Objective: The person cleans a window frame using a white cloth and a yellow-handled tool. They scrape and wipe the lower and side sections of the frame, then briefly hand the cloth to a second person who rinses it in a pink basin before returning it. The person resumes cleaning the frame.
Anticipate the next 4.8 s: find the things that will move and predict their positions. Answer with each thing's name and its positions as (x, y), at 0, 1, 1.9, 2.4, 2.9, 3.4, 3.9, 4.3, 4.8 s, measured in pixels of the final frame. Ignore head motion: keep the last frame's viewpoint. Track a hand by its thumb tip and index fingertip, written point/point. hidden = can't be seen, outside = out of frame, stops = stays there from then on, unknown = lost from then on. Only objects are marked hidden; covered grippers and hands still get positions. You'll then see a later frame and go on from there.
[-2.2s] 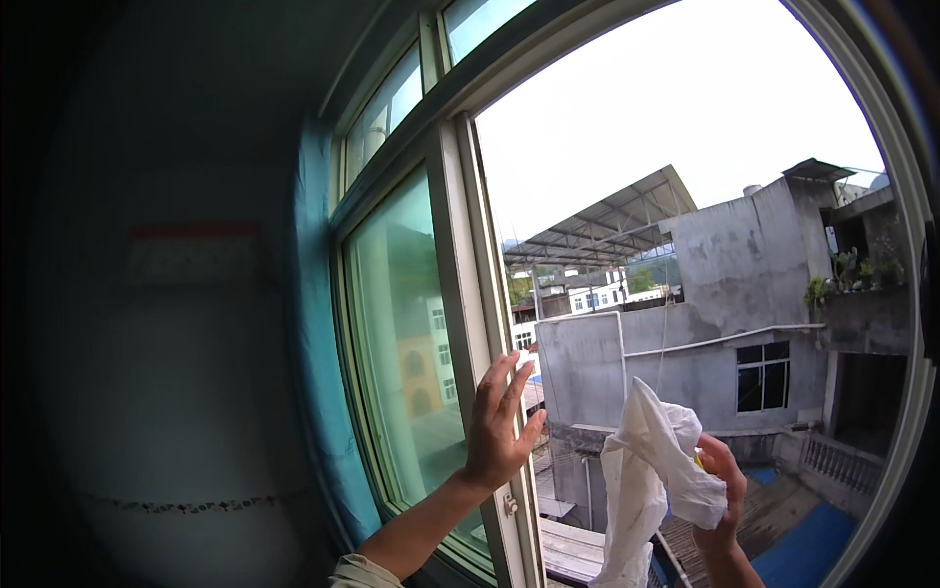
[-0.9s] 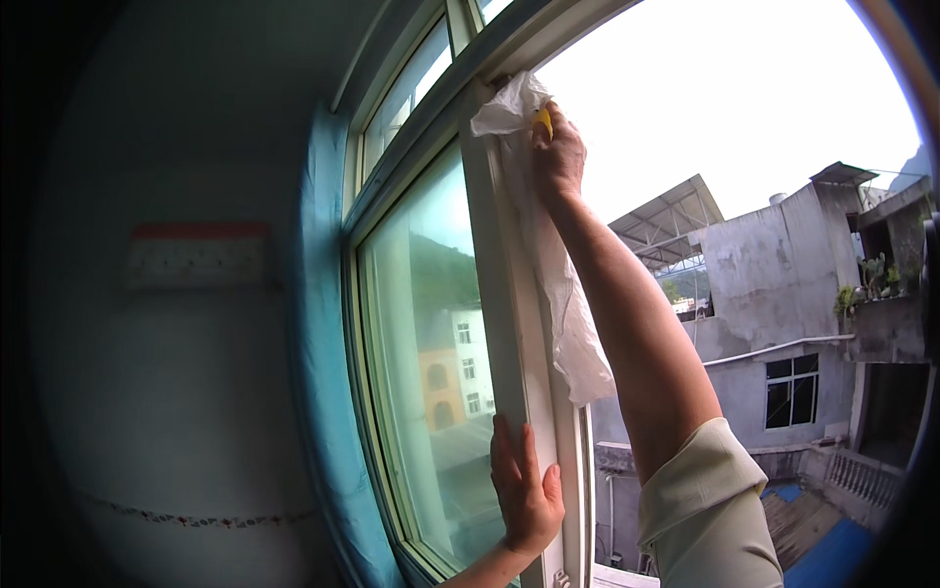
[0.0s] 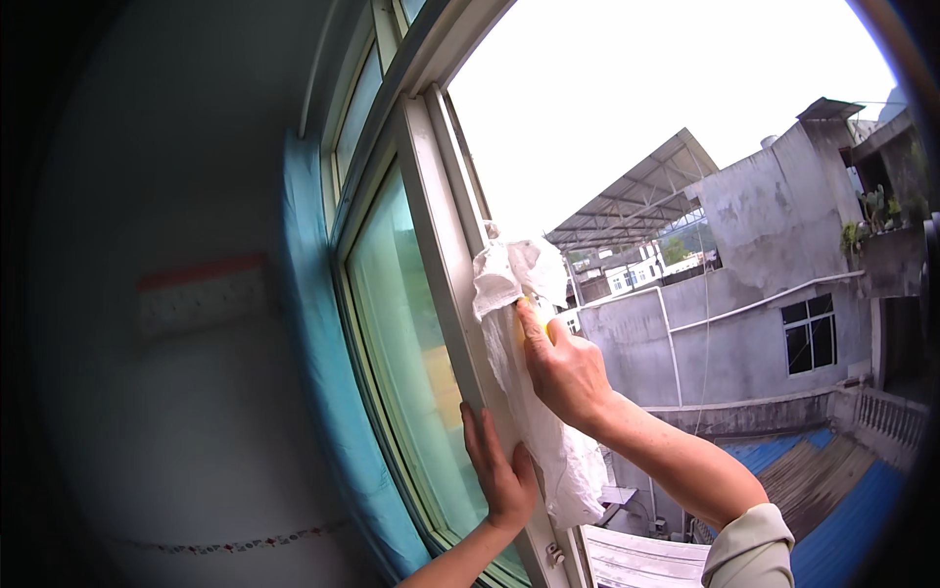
white cloth: (535, 390) (527, 383) (524, 270) (524, 249) (531, 280) (538, 433) (514, 371) (517, 366) (586, 547)
yellow-handled tool: (529, 318) (526, 291) (502, 135) (470, 102) (497, 155) (573, 402) (524, 261) (503, 222) (608, 559)
left hand: (524, 444)/(484, 410) (523, 447)/(488, 410) (532, 448)/(500, 415) (537, 447)/(504, 413) (540, 448)/(509, 416) (530, 447)/(489, 413) (515, 448)/(475, 413) (528, 443)/(481, 406) (513, 440)/(476, 403)
right hand: (526, 335)/(521, 290) (530, 309)/(513, 265) (497, 144)/(482, 128) (473, 113)/(466, 90) (494, 161)/(492, 142) (561, 419)/(556, 375) (520, 284)/(512, 244) (503, 247)/(499, 209) (594, 580)/(594, 561)

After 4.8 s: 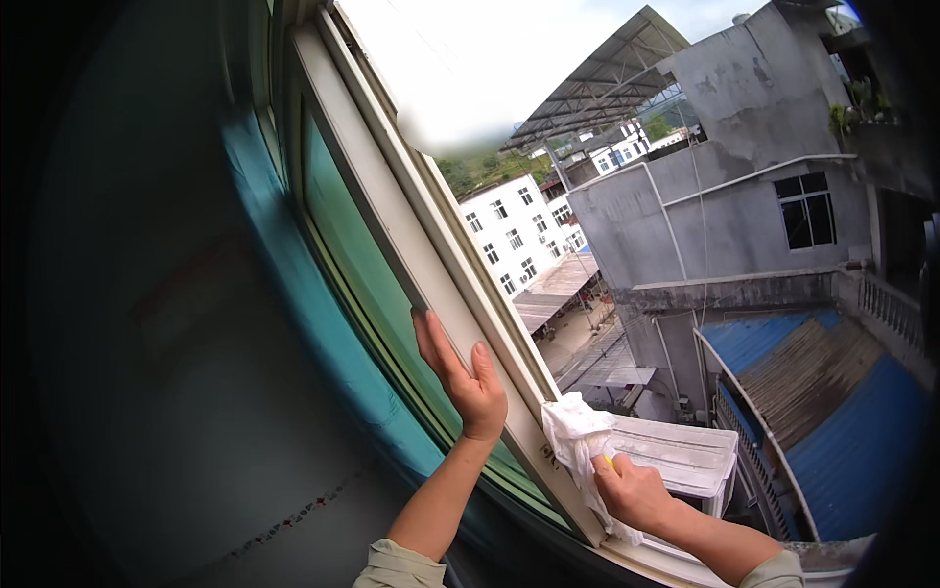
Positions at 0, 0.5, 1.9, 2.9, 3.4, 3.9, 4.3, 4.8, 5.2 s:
white cloth: (582, 448) (534, 376) (777, 574) (678, 541) (665, 484) (682, 477) (637, 528) (492, 268) (443, 181)
yellow-handled tool: (607, 460) (533, 328) hidden (703, 522) (690, 492) (716, 492) (675, 492) (464, 121) (361, 27)
left hand: (475, 343)/(426, 312) (473, 335)/(424, 305) (710, 576)/(717, 569) (681, 516)/(691, 500) (612, 473)/(640, 433) (622, 459)/(630, 437) (644, 455)/(667, 440) (472, 340)/(400, 301) (508, 346)/(443, 315)
right hand: (595, 484)/(591, 463) (535, 352)/(528, 312) (804, 578)/(780, 566) (691, 531)/(703, 510) (684, 498)/(679, 475) (704, 501)/(712, 478) (669, 501)/(680, 462) (465, 135)/(457, 88) (357, 32)/(359, 20)

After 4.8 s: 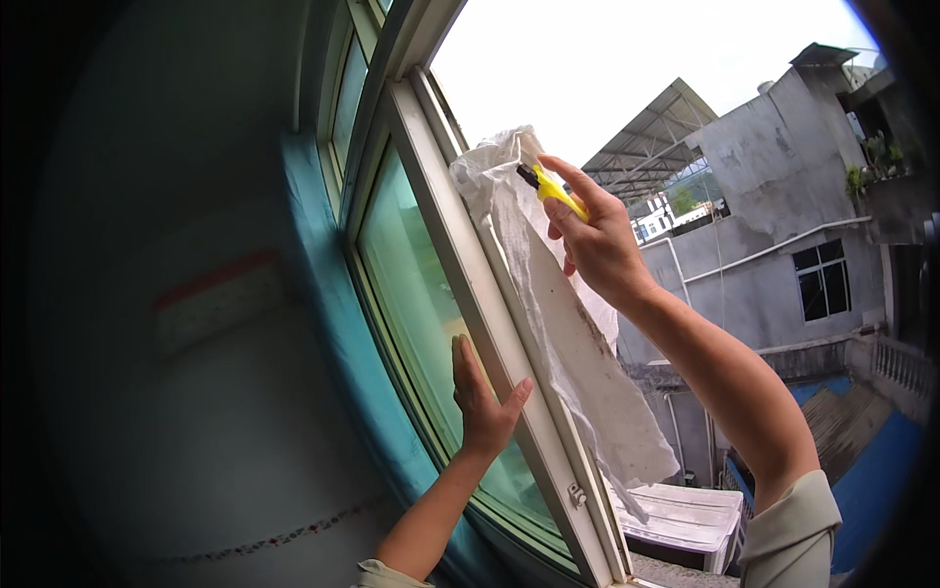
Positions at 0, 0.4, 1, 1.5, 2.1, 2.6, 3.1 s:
white cloth: (561, 316) (514, 238) (534, 230) (515, 216) (515, 207) (492, 238) (499, 210)
yellow-handled tool: (551, 191) (456, 87) (498, 118) (459, 95) stops
left hand: (526, 382)/(465, 339) (557, 389)/(501, 356) (553, 398)/(501, 366) (552, 397)/(502, 365) (552, 399)/(498, 367) (528, 404)/(478, 373) (552, 401)/(499, 372)
right hand: (551, 203)/(546, 161) (453, 91)/(453, 79) (488, 123)/(475, 101) (468, 106)/(460, 102) (458, 90)/(446, 81) (466, 132)/(452, 109) (461, 96)/(448, 76)

